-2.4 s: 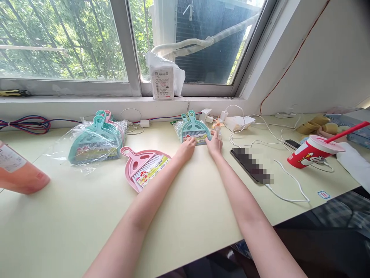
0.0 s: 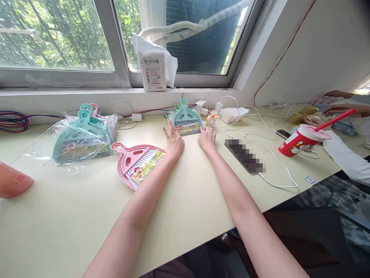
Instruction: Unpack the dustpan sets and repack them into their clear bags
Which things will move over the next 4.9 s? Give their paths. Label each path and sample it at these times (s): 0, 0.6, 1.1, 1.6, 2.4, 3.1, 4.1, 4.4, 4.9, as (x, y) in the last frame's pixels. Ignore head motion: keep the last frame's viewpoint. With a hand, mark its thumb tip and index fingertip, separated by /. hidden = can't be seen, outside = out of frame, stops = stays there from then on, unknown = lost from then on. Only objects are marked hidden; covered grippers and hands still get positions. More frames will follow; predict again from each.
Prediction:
bagged teal dustpan set: (187, 118) (187, 119) (188, 119) (187, 122) (187, 132) stops
pink dustpan set: (138, 163) (138, 163) (138, 163) (138, 163) (142, 165) (141, 165) (151, 152) (152, 154) (152, 158)
clear plastic bag: (64, 148) (64, 148) (64, 148) (64, 148) (64, 148) (64, 148) (80, 154) (98, 163) (82, 157)
left hand: (180, 139)/(177, 126) (181, 139)/(185, 129) (182, 139)/(186, 128) (181, 138)/(184, 127) (129, 160)/(119, 152) (137, 177)/(137, 155) (93, 164)/(109, 158) (104, 166)/(115, 168) (103, 163)/(110, 162)
right hand: (203, 133)/(201, 127) (203, 134)/(201, 127) (197, 135)/(190, 128) (200, 133)/(196, 125) (163, 154)/(165, 149) (157, 160)/(168, 143) (159, 158)/(163, 150) (160, 160)/(163, 152) (161, 162)/(162, 153)

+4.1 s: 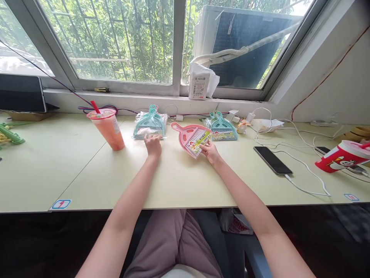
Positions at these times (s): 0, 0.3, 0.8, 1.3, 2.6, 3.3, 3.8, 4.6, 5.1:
clear plastic bag: (150, 133) (159, 141) (151, 135) (154, 125) (193, 130) (194, 132) (194, 135) stops
left hand: (156, 140)/(164, 140) (163, 143)/(167, 146) (162, 141)/(164, 142) (159, 136)/(162, 134) (190, 144)/(188, 140) (198, 151)/(198, 147) (194, 150)/(189, 143) (194, 152)/(191, 141) (192, 148)/(190, 142)
right hand: (199, 145)/(201, 140) (199, 146)/(201, 141) (199, 149)/(200, 143) (198, 147)/(200, 142) (196, 145)/(200, 140) (199, 143)/(203, 139) (204, 140)/(202, 141) (205, 138)/(203, 141) (199, 144)/(201, 141)

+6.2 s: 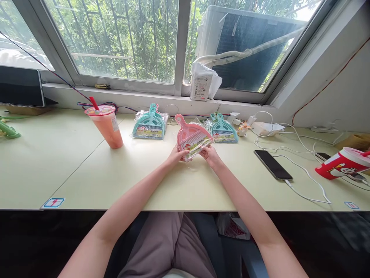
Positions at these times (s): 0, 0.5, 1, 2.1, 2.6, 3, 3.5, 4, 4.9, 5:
pink dustpan set: (193, 138) (179, 138) (184, 143) (193, 138) (214, 135) (232, 134) (222, 128) stops
clear plastic bag: (193, 139) (181, 140) (184, 145) (193, 141) (214, 138) (232, 136) (222, 129) stops
left hand: (192, 151)/(189, 143) (175, 145)/(176, 140) (178, 149)/(179, 148) (186, 146)/(179, 137) (205, 144)/(201, 145) (218, 139)/(216, 137) (214, 134)/(208, 123) stops
right hand: (199, 146)/(200, 143) (206, 144)/(203, 136) (201, 143)/(201, 147) (203, 145)/(205, 141) (225, 144)/(228, 140) (240, 144)/(242, 143) (231, 136)/(236, 130) (231, 134)/(234, 133) (236, 134)/(237, 126) (231, 134)/(225, 125)

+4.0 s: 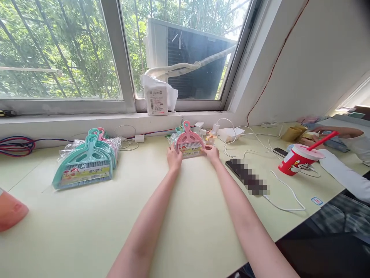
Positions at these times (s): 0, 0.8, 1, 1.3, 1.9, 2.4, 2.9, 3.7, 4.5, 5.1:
pink dustpan set: (190, 142) (190, 143) (190, 145) (192, 147) (196, 158) (194, 162) stops
clear plastic bag: (190, 144) (190, 145) (190, 146) (192, 149) (197, 160) (195, 164) stops
teal dustpan: (86, 164) (86, 164) (86, 164) (86, 164) (86, 164) (90, 164) (100, 169) (140, 174) (144, 175) (125, 168)
teal hand brush: (86, 163) (86, 163) (86, 163) (86, 163) (86, 163) (91, 163) (100, 167) (140, 171) (143, 173) (123, 166)
colorful label card: (85, 175) (85, 175) (85, 175) (85, 175) (85, 175) (94, 176) (102, 178) (145, 182) (144, 184) (133, 170)
clear plastic bag: (86, 168) (86, 168) (86, 168) (86, 168) (86, 168) (91, 168) (100, 172) (141, 176) (143, 177) (126, 169)
left hand: (180, 152)/(174, 142) (181, 152)/(173, 144) (181, 152)/(173, 144) (181, 149)/(172, 142) (147, 161)/(144, 154) (76, 180)/(65, 172) (73, 191)/(60, 192) (125, 203)/(133, 185) (129, 177)/(136, 173) (111, 177)/(114, 166)
right hand: (201, 149)/(204, 148) (206, 150)/(205, 140) (200, 151)/(193, 143) (192, 158)/(192, 159) (196, 165)/(193, 162) (193, 171)/(188, 166) (165, 191)/(161, 193) (148, 190)/(134, 188) (148, 195)/(137, 195) (141, 196)/(134, 189)

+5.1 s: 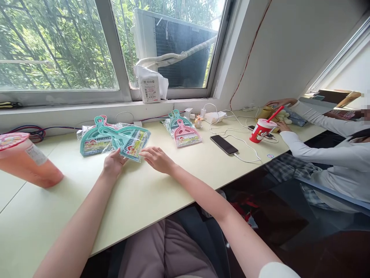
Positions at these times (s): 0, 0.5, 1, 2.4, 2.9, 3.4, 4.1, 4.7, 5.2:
teal dustpan: (131, 142) (140, 141) (144, 142) (141, 159) (157, 139) (148, 144) (143, 145) (134, 140) (134, 151)
teal hand brush: (129, 141) (139, 140) (143, 141) (140, 158) (157, 138) (147, 143) (145, 147) (159, 152) (173, 158)
colorful label card: (137, 144) (147, 146) (149, 148) (151, 161) (162, 145) (154, 150) (158, 179) stops
clear plastic bag: (132, 142) (141, 138) (141, 130) (106, 145) (89, 139) (97, 153) stops
left hand: (121, 149)/(121, 142) (130, 148)/(131, 142) (129, 146)/(136, 143) (127, 150)/(125, 152) (89, 146)/(65, 141) (134, 146)/(141, 154) (141, 154)/(140, 148) (118, 142)/(123, 139) unknown
right hand: (146, 159)/(140, 155) (155, 147)/(155, 145) (154, 149)/(157, 148) (155, 157)/(151, 151) (167, 146)/(167, 141) (160, 150)/(159, 145) (153, 149)/(151, 144) (156, 143)/(158, 143) (166, 149)/(172, 155)

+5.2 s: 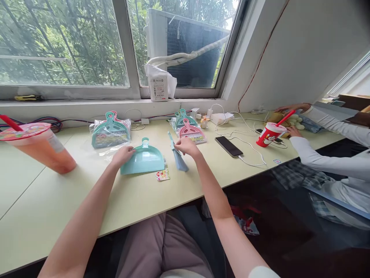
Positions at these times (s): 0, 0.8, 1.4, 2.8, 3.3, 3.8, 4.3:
teal dustpan: (141, 146) (141, 162) (156, 160) (142, 142) (143, 146) (151, 150) (155, 150)
teal hand brush: (177, 155) (168, 165) (157, 159) (142, 142) (144, 146) (151, 149) (154, 149)
colorful label card: (163, 173) (163, 173) (163, 173) (169, 171) (167, 175) (155, 159) (158, 156)
right hand: (171, 146)/(176, 152) (167, 156)/(168, 154) (159, 146)/(161, 144) (164, 161)/(163, 156) (167, 163)/(166, 161) (162, 147)/(166, 146) (167, 144)/(169, 144)

